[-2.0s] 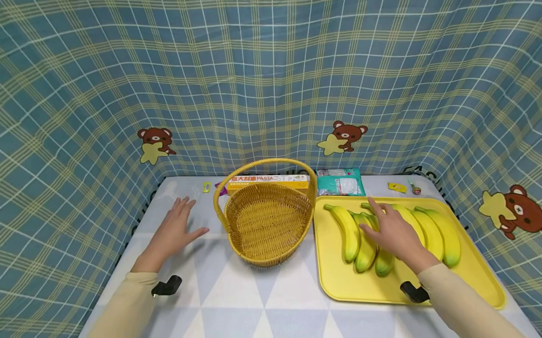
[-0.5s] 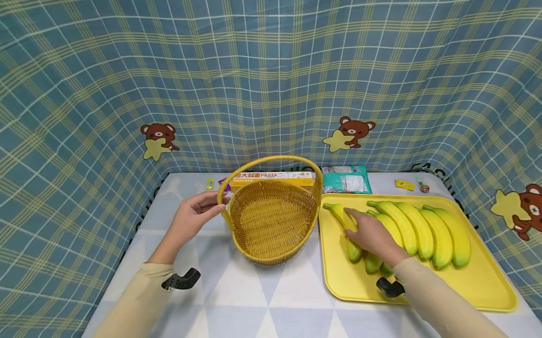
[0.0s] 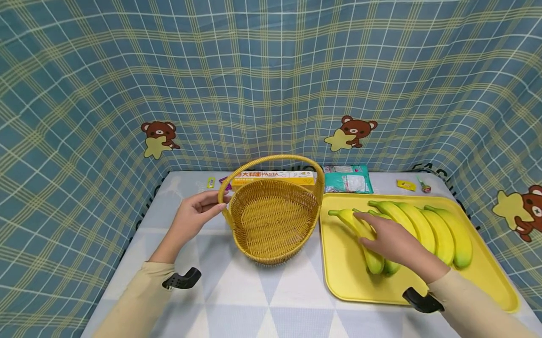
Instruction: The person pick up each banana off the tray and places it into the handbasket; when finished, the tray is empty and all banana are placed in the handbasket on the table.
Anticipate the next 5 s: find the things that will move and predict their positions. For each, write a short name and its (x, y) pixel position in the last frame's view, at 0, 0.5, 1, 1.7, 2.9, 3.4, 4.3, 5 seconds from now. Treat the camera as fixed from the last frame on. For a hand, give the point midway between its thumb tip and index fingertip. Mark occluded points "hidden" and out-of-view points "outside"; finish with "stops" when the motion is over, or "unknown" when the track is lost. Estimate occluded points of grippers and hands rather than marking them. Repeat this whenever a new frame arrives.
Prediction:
yellow banana: (364, 237) (347, 235) (304, 214) (267, 219) (264, 226) stops
yellow banana: (376, 255) (376, 255) (376, 255) (376, 255) (376, 255) (376, 255) (366, 238) (328, 224)
right hand: (353, 229) (334, 225) (293, 207) (259, 212) (290, 220) (349, 225) (360, 230) (321, 217)

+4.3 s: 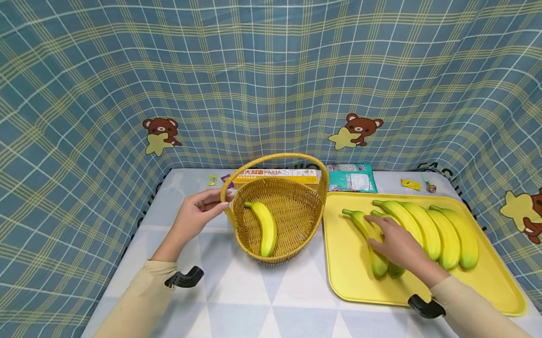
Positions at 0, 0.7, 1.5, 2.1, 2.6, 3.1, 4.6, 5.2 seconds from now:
yellow banana: (373, 239) (335, 225) (288, 215) (282, 223) stops
yellow banana: (395, 237) (395, 237) (395, 237) (395, 237) (395, 237) (395, 237) (347, 227) (299, 207)
right hand: (364, 230) (325, 217) (278, 206) (275, 214) (303, 217) (372, 223) (337, 217) (290, 198)

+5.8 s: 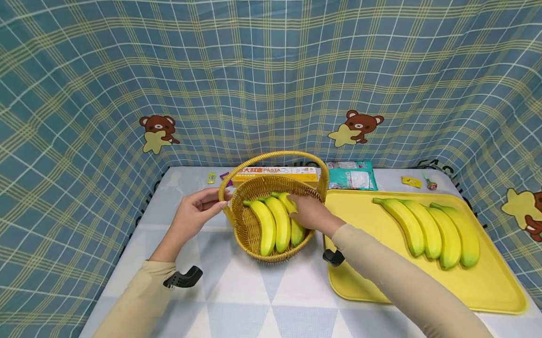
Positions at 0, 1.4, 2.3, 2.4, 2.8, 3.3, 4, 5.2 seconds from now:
yellow banana: (411, 224) (403, 224) (379, 226) (370, 227) (319, 217) (278, 213) (262, 222) (262, 222)
right hand: (285, 205) (396, 215) (369, 218) (359, 219) (310, 209) (269, 207) (255, 210) (401, 216)

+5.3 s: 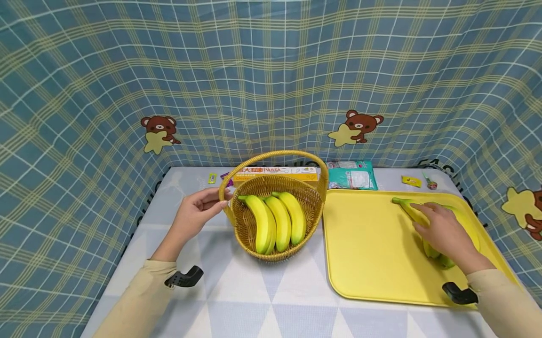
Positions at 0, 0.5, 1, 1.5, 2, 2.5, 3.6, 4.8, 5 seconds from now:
yellow banana: (423, 223) (417, 224) (399, 226) (353, 227) (303, 210) (283, 213) (278, 217) stops
yellow banana: (447, 230) (447, 230) (447, 230) (447, 230) (447, 230) (447, 230) (447, 230) (429, 231) (423, 230)
right hand: (409, 216) (411, 220) (391, 221) (344, 221) (296, 204) (275, 207) (348, 216) (427, 222) (418, 221)

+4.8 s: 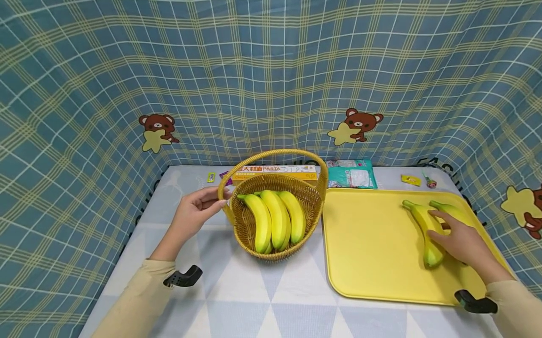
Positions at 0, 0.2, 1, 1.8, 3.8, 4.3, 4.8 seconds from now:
yellow banana: (429, 230) (423, 229) (344, 221) (295, 209) stops
yellow banana: (458, 216) (458, 216) (458, 216) (458, 216) (462, 228) (442, 225) (396, 221)
right hand: (427, 221) (417, 220) (335, 212) (286, 196) (461, 219) (440, 216) (387, 212)

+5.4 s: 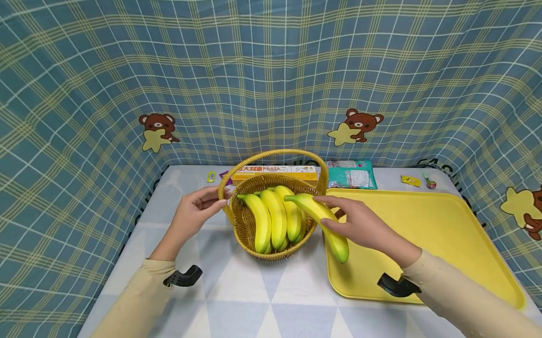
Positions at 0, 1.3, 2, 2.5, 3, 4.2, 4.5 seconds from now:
yellow banana: (325, 220) (299, 196) stops
right hand: (315, 210) (292, 192) (292, 193) (290, 195) (290, 196) (294, 193) (294, 193)

